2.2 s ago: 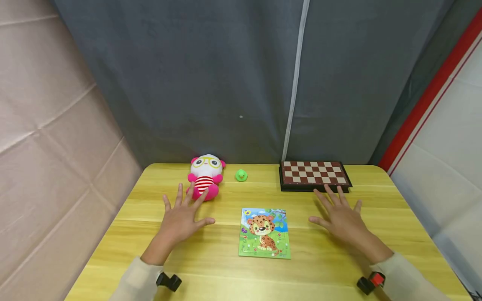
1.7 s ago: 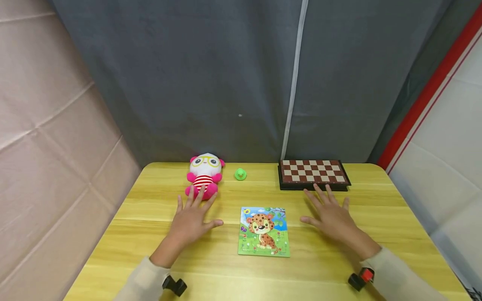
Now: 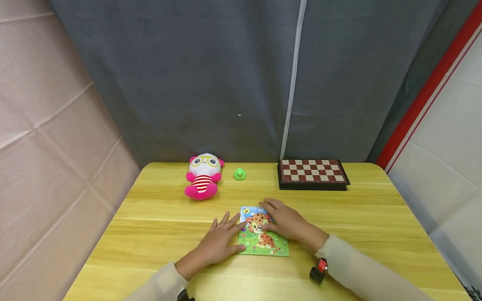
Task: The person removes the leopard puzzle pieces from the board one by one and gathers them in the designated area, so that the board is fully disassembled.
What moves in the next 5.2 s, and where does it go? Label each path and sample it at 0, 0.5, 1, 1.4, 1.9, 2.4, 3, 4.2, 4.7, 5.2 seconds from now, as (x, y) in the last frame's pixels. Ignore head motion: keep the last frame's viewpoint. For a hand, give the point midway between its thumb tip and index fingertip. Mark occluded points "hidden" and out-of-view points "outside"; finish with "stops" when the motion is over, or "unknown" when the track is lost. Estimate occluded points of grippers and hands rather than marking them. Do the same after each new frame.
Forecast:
puzzle piece with yellow logo and leopard ear: (249, 213) (249, 213) (249, 213) (250, 213) (250, 213) (249, 213) (250, 213) (256, 210) (269, 207) (288, 205)
right hand: (260, 217) (252, 221) (246, 218) (245, 219) (246, 219) (246, 218) (246, 216) (253, 209) (267, 205) (287, 201)

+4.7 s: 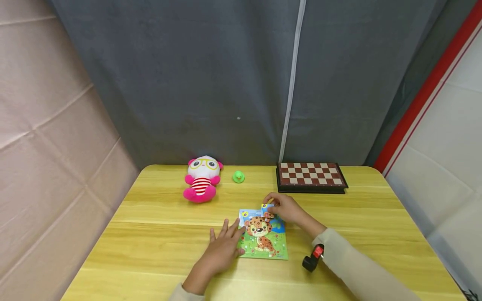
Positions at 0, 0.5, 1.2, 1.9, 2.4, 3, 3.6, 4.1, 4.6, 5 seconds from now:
puzzle piece with yellow logo and leopard ear: (267, 210) (287, 208) (296, 207) stops
right hand: (266, 208) (286, 204) (295, 203) (295, 205) (295, 206) (296, 205) (289, 206) (276, 208) (263, 213) (255, 219)

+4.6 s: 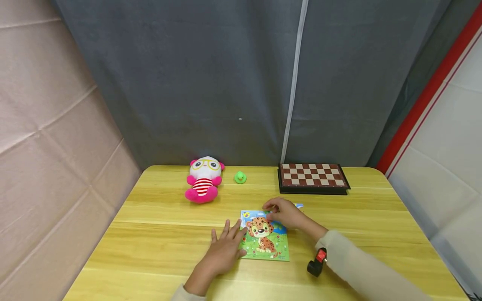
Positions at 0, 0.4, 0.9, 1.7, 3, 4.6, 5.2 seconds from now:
puzzle piece with leopard forehead: (262, 217) (262, 217) (261, 217) (262, 216) (263, 216) (288, 212) (305, 209)
right hand: (265, 214) (257, 219) (254, 224) (256, 221) (258, 217) (288, 209) (304, 205)

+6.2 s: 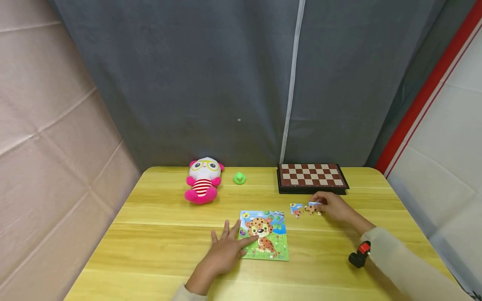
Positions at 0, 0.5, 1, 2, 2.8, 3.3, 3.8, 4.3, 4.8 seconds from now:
right hand: (313, 206) (313, 205) (313, 206) (313, 206) (307, 207) (296, 211) (283, 216) (273, 221) (268, 226)

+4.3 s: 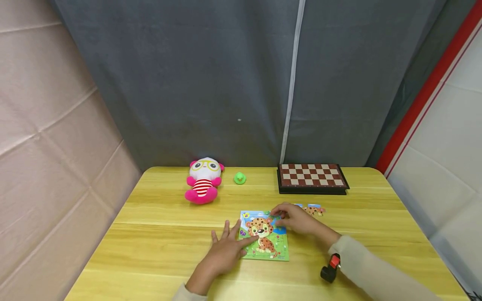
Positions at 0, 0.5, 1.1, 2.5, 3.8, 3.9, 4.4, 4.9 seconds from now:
puzzle piece with blue sky and leaves: (276, 219) (276, 219) (275, 220) (276, 218) (277, 218) (278, 218) (286, 217) (299, 216)
right hand: (273, 221) (269, 226) (269, 229) (269, 221) (271, 217) (272, 216) (282, 213) (295, 212)

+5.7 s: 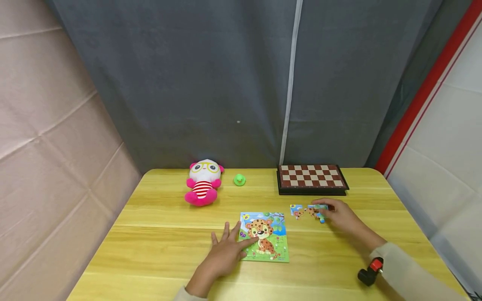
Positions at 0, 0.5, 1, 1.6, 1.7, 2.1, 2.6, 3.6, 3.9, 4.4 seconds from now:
puzzle piece with blue sky and leaves: (320, 212) (332, 210) (333, 210) stops
right hand: (316, 207) (330, 206) (332, 207) (333, 207) (333, 207) (333, 207) (333, 206) (314, 208) (303, 211) (287, 217)

